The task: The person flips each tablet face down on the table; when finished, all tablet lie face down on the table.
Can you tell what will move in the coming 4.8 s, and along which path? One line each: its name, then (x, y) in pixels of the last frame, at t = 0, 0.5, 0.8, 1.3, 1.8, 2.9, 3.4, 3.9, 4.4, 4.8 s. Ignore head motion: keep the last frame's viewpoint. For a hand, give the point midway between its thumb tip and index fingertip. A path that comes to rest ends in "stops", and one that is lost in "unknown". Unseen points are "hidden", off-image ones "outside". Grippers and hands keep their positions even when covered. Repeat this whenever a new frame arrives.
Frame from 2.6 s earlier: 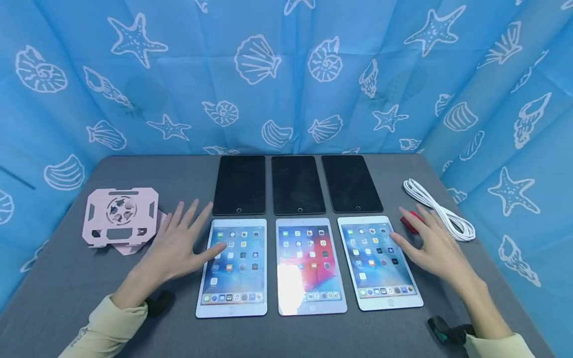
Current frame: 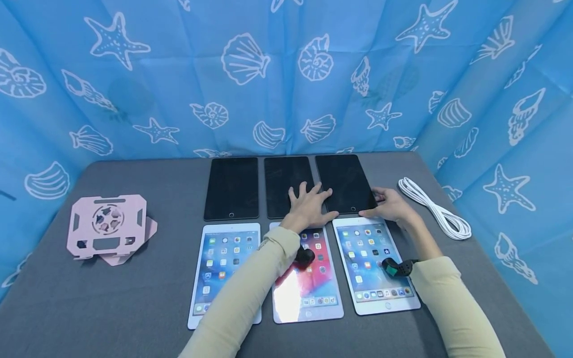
black tablet with gray back: (345, 183) (345, 181) (347, 178) (350, 175) (350, 171) (327, 168) (317, 168) (317, 170) (319, 175) (327, 178)
right hand: (372, 200) (373, 198) (373, 193) (376, 186) (370, 180) (338, 193) (334, 196) (333, 197) (336, 199) (345, 201)

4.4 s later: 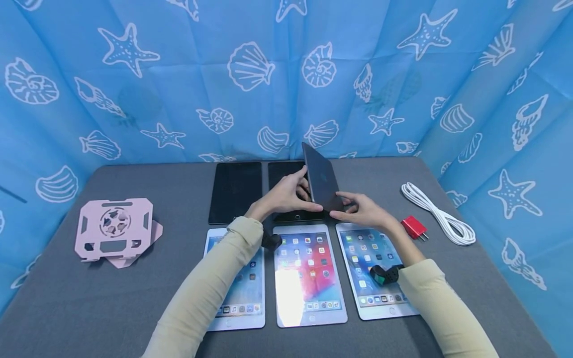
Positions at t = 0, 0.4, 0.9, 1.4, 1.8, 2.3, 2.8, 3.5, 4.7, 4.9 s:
black tablet with gray back: (322, 179) (330, 182) (342, 184) (347, 186) stops
left hand: (320, 184) (325, 189) (335, 193) (339, 199) (340, 203) (339, 203) (341, 208) (339, 202) (288, 191) (278, 194)
right hand: (339, 203) (348, 205) (361, 205) (371, 205) (370, 205) (372, 204) (372, 204) (370, 203) (340, 195) (334, 196)

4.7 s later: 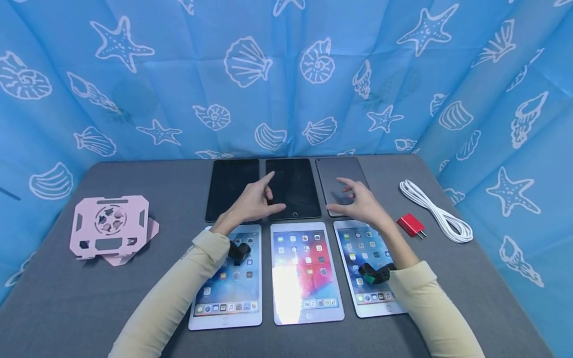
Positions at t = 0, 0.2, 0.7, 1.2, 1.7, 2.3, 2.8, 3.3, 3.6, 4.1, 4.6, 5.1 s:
black tablet with gray back: (293, 188) (293, 188) (293, 188) (293, 188) (292, 188) (292, 188) (293, 186) (293, 184) (293, 182) (296, 180) (305, 178) (310, 176)
left hand: (285, 189) (276, 192) (278, 198) (278, 199) (280, 201) (280, 201) (280, 200) (279, 200) (281, 200) (285, 200) (296, 201) (305, 201)
right hand: (338, 193) (332, 194) (321, 201) (319, 204) (318, 204) (318, 203) (316, 199) (315, 196) (316, 193) (317, 191) (325, 186) (327, 182)

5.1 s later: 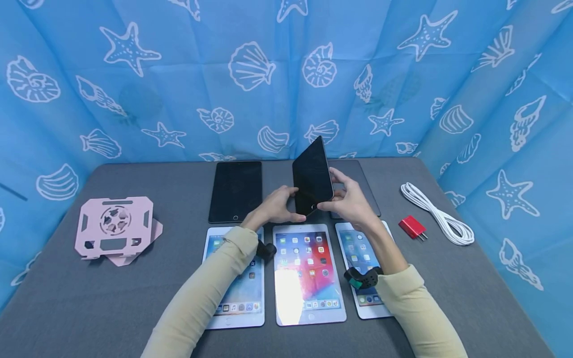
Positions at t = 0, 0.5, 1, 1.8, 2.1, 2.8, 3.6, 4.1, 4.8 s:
black tablet with gray back: (312, 178) (311, 176) (309, 174) (298, 172) (295, 173) (291, 176) (290, 184) (292, 187) (294, 189)
left hand: (307, 203) (312, 203) (309, 173) (304, 174) (300, 174) (289, 179) (281, 192) (283, 197) (283, 201)
right hand: (328, 184) (324, 183) (320, 184) (309, 203) (308, 206) (306, 209) (311, 208) (314, 207) (317, 207)

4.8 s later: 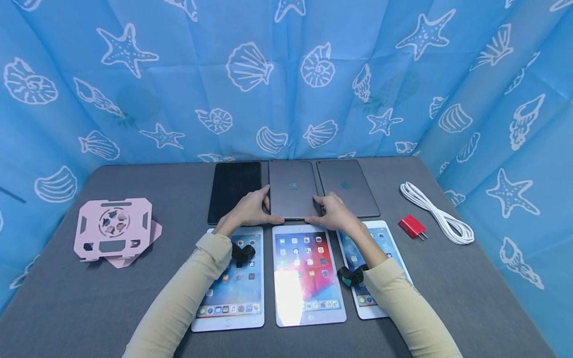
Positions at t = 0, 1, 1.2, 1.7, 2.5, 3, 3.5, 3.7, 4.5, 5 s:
left hand: (282, 201) (282, 203) (282, 203) (283, 205) (244, 199) (220, 202) (223, 204) stops
right hand: (316, 207) (317, 208) (317, 208) (312, 207) (275, 201) (264, 209) stops

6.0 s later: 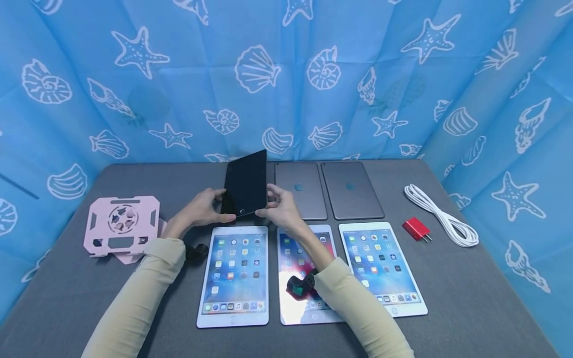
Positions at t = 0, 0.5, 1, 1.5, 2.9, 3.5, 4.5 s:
black tablet with gray back: (245, 185) (252, 182) (262, 178) (268, 174) (259, 174) (255, 177) (245, 182)
left hand: (235, 203) (243, 203) (258, 202) (268, 202) (263, 177) (255, 182) (235, 187)
right hand: (268, 197) (273, 194) (277, 186) (276, 184) (267, 206) (267, 209) (264, 210)

